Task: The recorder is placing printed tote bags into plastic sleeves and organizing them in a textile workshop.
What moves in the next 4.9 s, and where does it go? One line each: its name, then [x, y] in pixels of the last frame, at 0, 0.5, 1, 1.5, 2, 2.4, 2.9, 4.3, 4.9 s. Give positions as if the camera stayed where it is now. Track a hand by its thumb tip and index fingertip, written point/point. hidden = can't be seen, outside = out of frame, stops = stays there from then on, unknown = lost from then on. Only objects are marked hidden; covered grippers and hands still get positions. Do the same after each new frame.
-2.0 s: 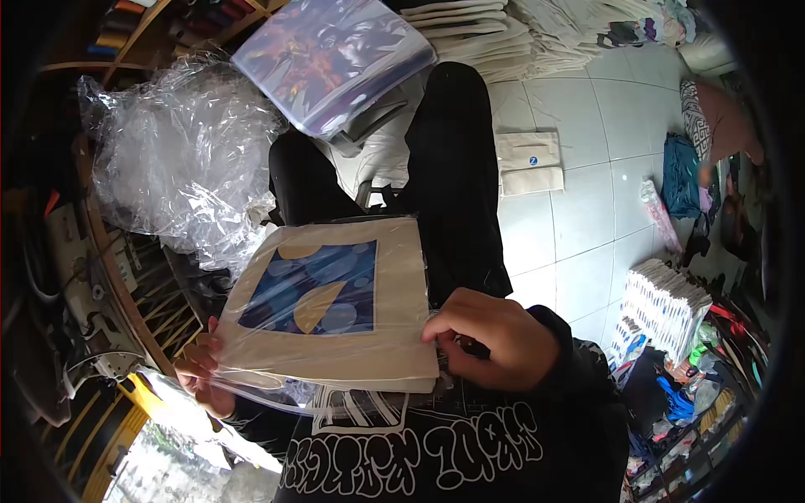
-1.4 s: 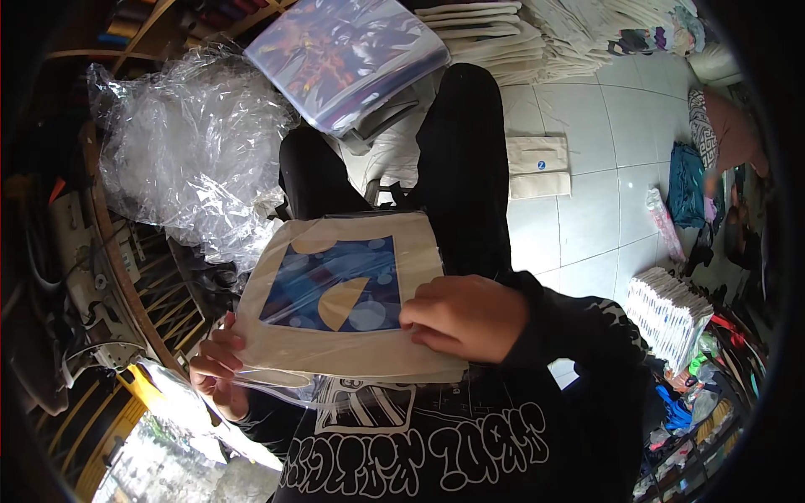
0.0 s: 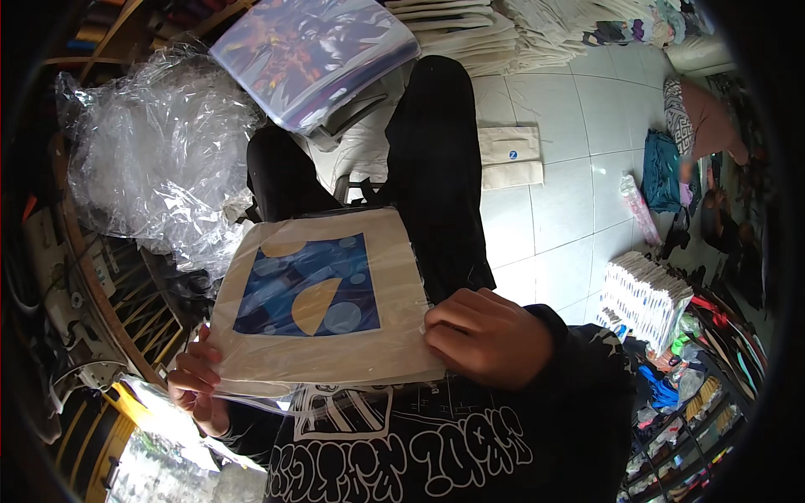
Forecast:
blue-printed tote bag in clear plastic sleeve: [324, 299] [330, 298] [324, 299] [295, 290] [279, 227] [161, 112] hidden hidden [186, 78]
left hand: [209, 390]/[208, 393] [210, 389]/[208, 393] [211, 395]/[210, 398] [205, 408]/[163, 330] [162, 277]/[138, 230] [33, 213]/[27, 163] unknown
right hand: [444, 347]/[446, 338] [469, 377]/[459, 324] [472, 339]/[466, 325] [426, 304]/[419, 265] [495, 206]/[485, 143] outside unknown

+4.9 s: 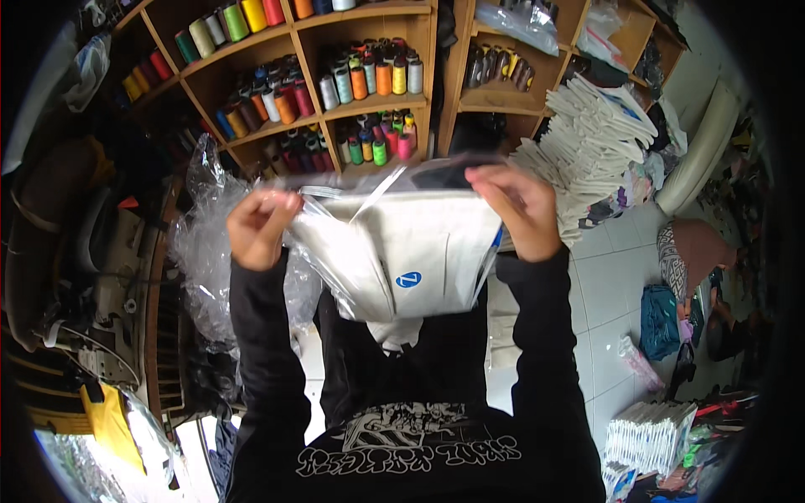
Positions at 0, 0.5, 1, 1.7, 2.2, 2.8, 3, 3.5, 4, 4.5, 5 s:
blue-printed tote bag in clear plastic sleeve: [396, 249] [392, 234] [385, 169] [374, 218] stops
left hand: [294, 200]/[290, 196] [321, 205]/[316, 203] [325, 165]/[320, 161] [334, 290]/[332, 282] [332, 281]/[336, 281] [335, 285]/[338, 282] [335, 285]/[337, 283] [335, 283]/[337, 282] [335, 281]/[338, 281] stops
right hand: [484, 191]/[478, 186] [457, 200]/[453, 194] [442, 160]/[439, 155] [440, 272]/[431, 261] [351, 285]/[348, 279] stops

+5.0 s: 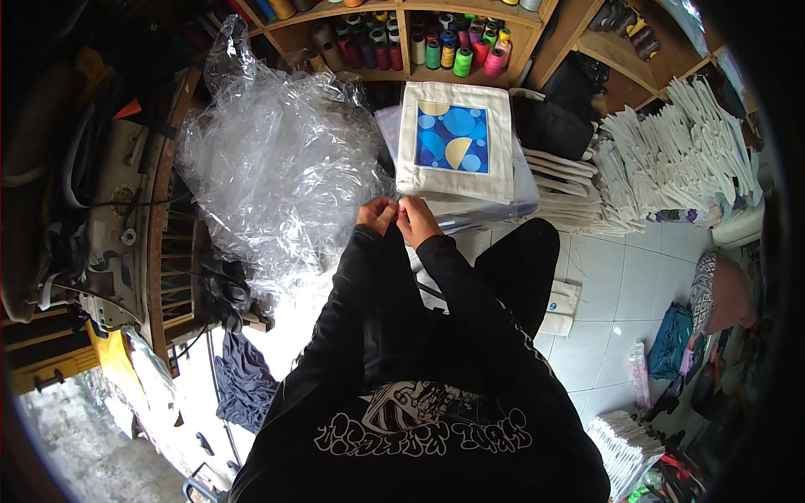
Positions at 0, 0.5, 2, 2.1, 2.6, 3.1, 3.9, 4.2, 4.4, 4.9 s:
thin adhesive backing strip: hidden hidden hidden [414, 209] [469, 218] [565, 242] [595, 279] [519, 267] [458, 267] hidden
left hand: [393, 204]/[394, 204] [391, 204]/[395, 204] [392, 204]/[391, 202] [391, 203]/[390, 202] [384, 202]/[383, 202] [380, 201]/[380, 201] [377, 200]/[376, 199] [378, 199]/[377, 199] [383, 198]/[381, 197] [386, 203]/[383, 201]
right hand: [401, 214]/[404, 210] [405, 217]/[408, 212] [419, 214]/[421, 211] [426, 215]/[428, 213] [505, 235]/[505, 231] [614, 270]/[615, 267] [612, 297]/[617, 290] [529, 291]/[531, 284] [456, 279]/[457, 275] [414, 294]/[415, 292]

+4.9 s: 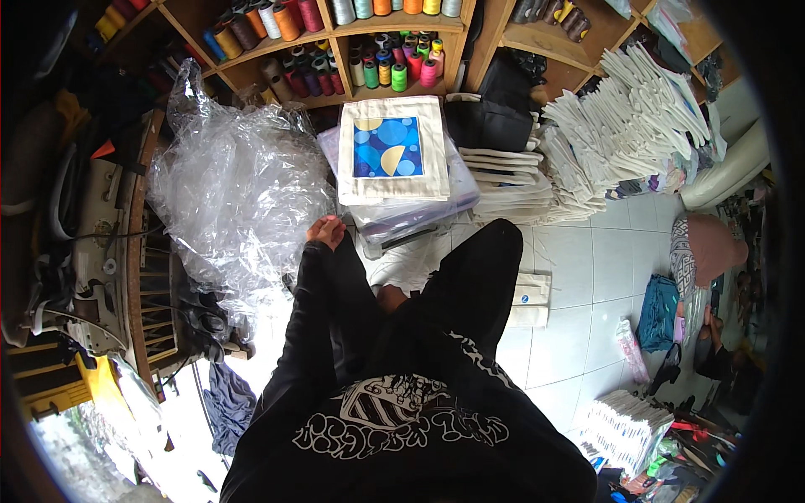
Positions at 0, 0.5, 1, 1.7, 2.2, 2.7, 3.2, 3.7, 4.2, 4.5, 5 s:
left hand: [335, 218]/[333, 216] [329, 224]/[325, 218] [334, 228]/[344, 217] [334, 229]/[338, 225] [338, 227]/[340, 221] [337, 234]/[340, 229] [335, 233]/[338, 227] [332, 230]/[334, 223] stops
right hand: [378, 303]/[379, 301] [402, 271]/[401, 267] [454, 225]/[448, 215] [455, 224]/[454, 218] [457, 218]/[458, 215] [459, 226]/[459, 222] [457, 225]/[456, 221] [460, 231]/[460, 222] [461, 228]/[461, 220] [461, 226]/[459, 221] [463, 220]/[462, 215]

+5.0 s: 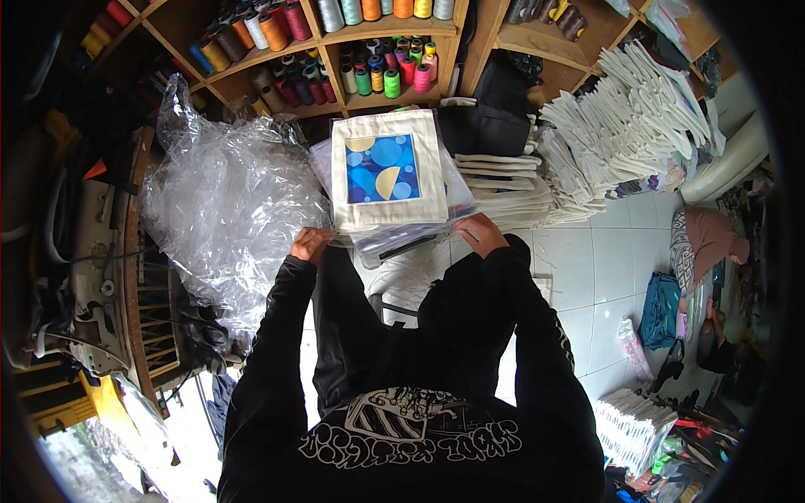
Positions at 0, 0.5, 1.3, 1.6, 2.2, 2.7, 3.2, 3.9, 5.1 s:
blue-printed tote bag in clear plastic sleeve: [387, 172] [386, 172] [388, 172] [388, 170] [386, 169] [390, 169] [384, 169] [389, 170] [375, 161]
left hand: [328, 239]/[330, 237] [329, 240]/[328, 236] [329, 228]/[330, 229] [330, 231]/[329, 228] [327, 226]/[327, 225] [329, 220]/[332, 224] [320, 224]/[327, 224] [371, 239]/[378, 212] [334, 201]/[336, 207]
right hand: [461, 232]/[461, 227] [460, 229]/[460, 224] [459, 216]/[459, 216] [461, 217]/[461, 217] [460, 215]/[459, 215] [455, 212]/[458, 215] [450, 214]/[453, 216] [432, 234]/[427, 211] [448, 201]/[445, 208]

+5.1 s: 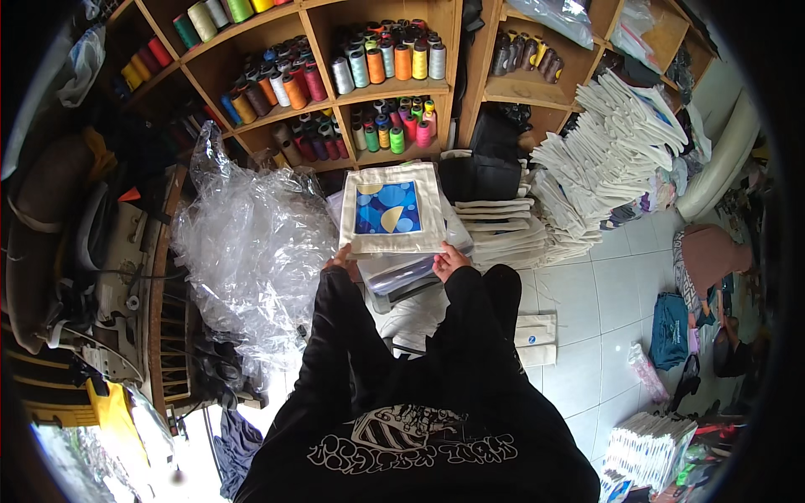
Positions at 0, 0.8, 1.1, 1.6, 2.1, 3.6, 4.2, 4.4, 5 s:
blue-printed tote bag in clear plastic sleeve: [390, 209] [352, 208] [328, 230] [352, 259] [378, 251] [438, 215] [462, 205] [451, 201] [393, 237]
left hand: [354, 244]/[355, 250] [255, 195]/[258, 156] [216, 205]/[229, 163] [258, 227]/[279, 154] [341, 210]/[338, 182] [300, 253]/[297, 221] [295, 237]/[307, 209] [330, 226]/[331, 192] [322, 317]/[344, 283]
right hand: [454, 243]/[452, 249] [452, 233]/[423, 232] [458, 266]/[447, 245] [454, 272]/[429, 232] [449, 269]/[446, 243] [504, 260]/[495, 241] [515, 262]/[503, 241] [512, 261]/[504, 238] [433, 360]/[423, 344]

